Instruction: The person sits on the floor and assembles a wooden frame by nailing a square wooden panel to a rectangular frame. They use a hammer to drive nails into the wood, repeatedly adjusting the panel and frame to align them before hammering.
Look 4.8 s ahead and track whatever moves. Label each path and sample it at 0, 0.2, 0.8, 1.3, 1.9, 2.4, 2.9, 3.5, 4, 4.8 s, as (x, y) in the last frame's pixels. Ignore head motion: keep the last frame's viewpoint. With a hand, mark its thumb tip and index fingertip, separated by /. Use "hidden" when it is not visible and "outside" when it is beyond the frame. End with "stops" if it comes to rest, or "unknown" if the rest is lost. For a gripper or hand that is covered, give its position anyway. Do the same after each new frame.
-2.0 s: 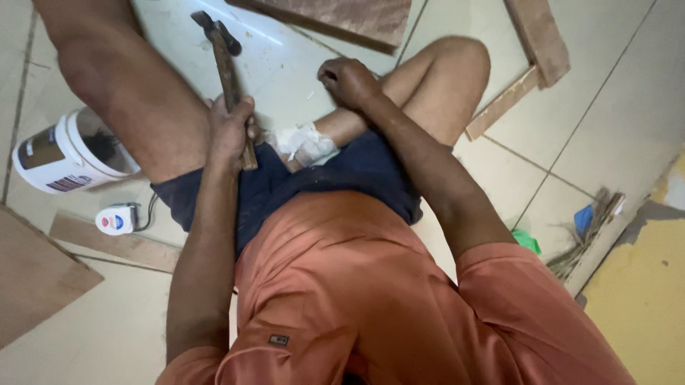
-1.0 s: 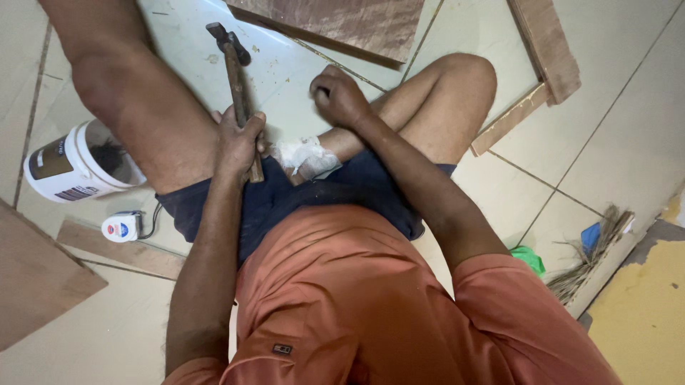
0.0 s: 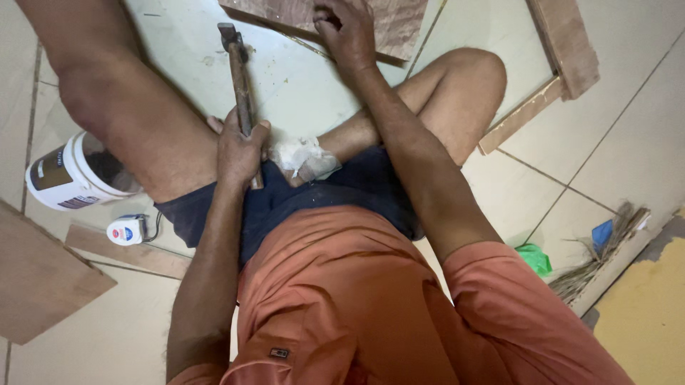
wooden-handled ball-peen hammer: (241, 91) (241, 91) (261, 92) (289, 78) (298, 66) (274, 76) (271, 82) (314, 57) (294, 34) (281, 53)
square reddish-brown wooden panel on frame: (316, 15) (316, 15) (317, 5) (325, 4) (329, 1) outside outside outside outside outside
left hand: (265, 123)/(257, 117) (266, 124)/(255, 115) (278, 131)/(261, 109) (300, 112)/(285, 81) (300, 101)/(290, 79) (280, 106)/(271, 84) (276, 106)/(265, 84) (302, 127)/(290, 82) (286, 117)/(278, 75) (279, 99)/(267, 72)
right hand: (320, 23)/(321, 5) (319, 24)/(321, 1) (317, 26)/outside (315, 24)/outside (311, 24)/outside (315, 37)/outside (323, 44)/outside (306, 38)/outside (313, 48)/outside (313, 44)/outside

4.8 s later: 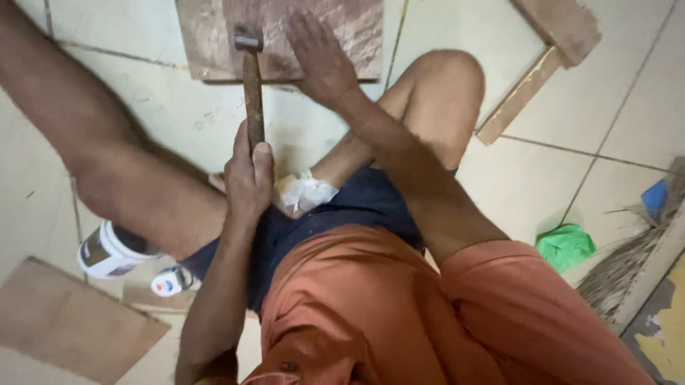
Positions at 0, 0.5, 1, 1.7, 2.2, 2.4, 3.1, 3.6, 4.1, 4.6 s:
wooden-handled ball-peen hammer: (254, 105) (270, 119) (268, 156) (289, 139) (284, 140) stops
square reddish-brown wooden panel on frame: (280, 24) (279, 18) outside outside stops
left hand: (260, 148)/(247, 124) (268, 148)/(260, 129) (276, 186)/(265, 167) (297, 170)/(285, 157) stops
right hand: (290, 78)/(288, 22) (290, 79)/(288, 23) (297, 80)/(292, 16) (299, 49)/(293, 10) (298, 42)/(289, 12) (299, 44)/(291, 15) (299, 43)/(290, 16) (302, 46)/(290, 15) stops

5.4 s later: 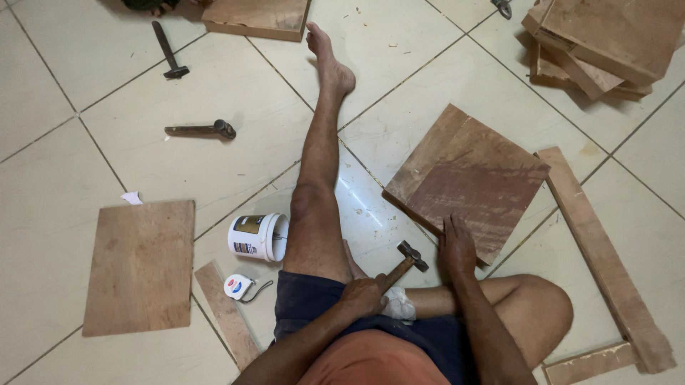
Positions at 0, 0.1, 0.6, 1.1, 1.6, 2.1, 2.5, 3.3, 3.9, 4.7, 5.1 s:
left hand: (386, 301)/(380, 285) (385, 301)/(380, 284) (385, 301)/(380, 285) (384, 302)/(379, 285) (385, 302)/(380, 285) (384, 301)/(379, 286) (385, 301)/(380, 285) (381, 283)/(376, 265) (291, 224)/(279, 215) (273, 227)/(275, 215) (264, 221)/(262, 225)

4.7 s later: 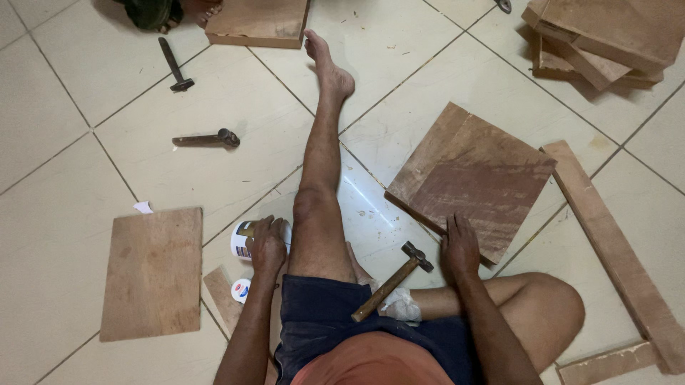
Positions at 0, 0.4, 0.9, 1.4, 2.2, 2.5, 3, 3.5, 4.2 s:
square reddish-brown wooden panel on frame: (470, 182) (470, 182) (470, 182) (470, 182) (470, 182) (470, 182) (470, 182) (470, 186) (468, 205)
small white plastic bucket: (258, 241) (256, 242) (239, 244) (224, 252) (221, 259) stops
left hand: (278, 231)/(280, 219) (269, 226)/(267, 229) (213, 248)/(213, 230) (207, 248)/(198, 236) (243, 244)/(240, 244) (236, 248)/(234, 249) (235, 245)/(228, 248) (210, 243)/(214, 249) (379, 255)/(378, 250)
right hand: (444, 237)/(451, 215) (447, 237)/(454, 219) (452, 243)/(457, 221) (452, 235)/(454, 219) (477, 228)/(492, 216) (501, 229)/(518, 223) (495, 234)/(519, 231) (491, 240)/(511, 232) (482, 248)/(505, 238)

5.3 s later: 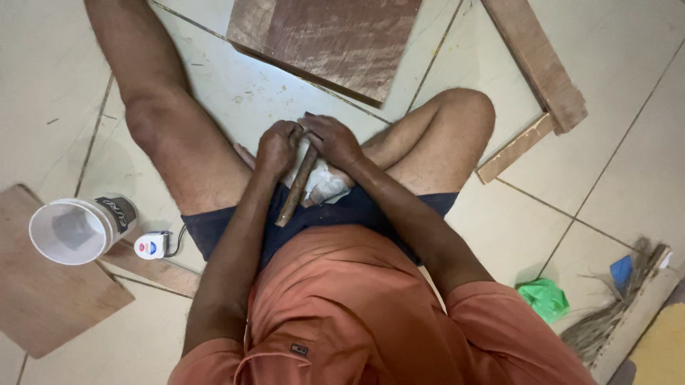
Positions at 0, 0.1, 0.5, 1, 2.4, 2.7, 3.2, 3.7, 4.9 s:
wooden-handled ball-peen hammer: (303, 173) (303, 173) (303, 173) (303, 173) (309, 159) (314, 156) (309, 140) (330, 102) (303, 109)
left hand: (297, 132)/(297, 132) (307, 142)/(307, 124) (301, 124)/(298, 119) (304, 128)/(299, 123) (321, 163)/(310, 143) (316, 186)/(306, 167) (311, 170)/(303, 146) (320, 138)/(312, 117) (298, 134)/(291, 118)
right hand: (309, 137)/(305, 122) (309, 136)/(301, 121) (304, 128)/(299, 108) (307, 130)/(300, 109) (333, 78)/(333, 69) (333, 79)/(335, 66) (335, 82)/(337, 65) (336, 80)/(338, 60) (335, 89)/(339, 47)

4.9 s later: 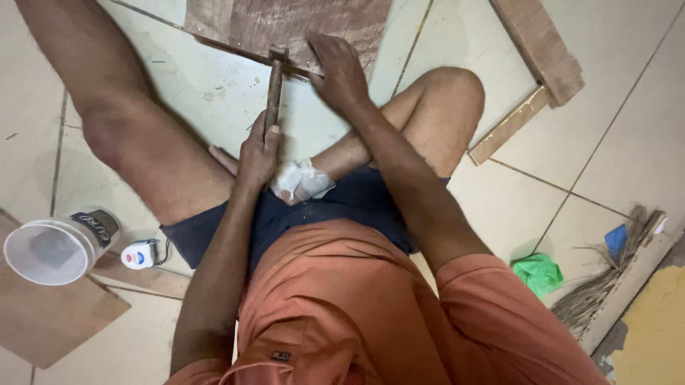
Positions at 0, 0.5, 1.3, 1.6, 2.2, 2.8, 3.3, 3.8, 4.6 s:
wooden-handled ball-peen hammer: (272, 107) (290, 93) (286, 80) (295, 100) (286, 122) (278, 101) (198, 169) (214, 151) (218, 147)
left hand: (274, 128)/(266, 111) (285, 136)/(277, 106) (279, 138)/(269, 108) (292, 123)/(287, 106) (284, 144)/(281, 120) (275, 129)/(274, 117) (225, 200)/(214, 184) (244, 192)/(219, 167) (246, 191)/(222, 166)
right hand: (310, 75)/(310, 29) (315, 85)/(329, 26) (313, 83)/(328, 27) (311, 80)/(328, 27) (309, 83)/(329, 28) (313, 77)/(332, 24) (254, 110)/(249, 108) (244, 119)/(245, 119) (302, 82)/(298, 76)

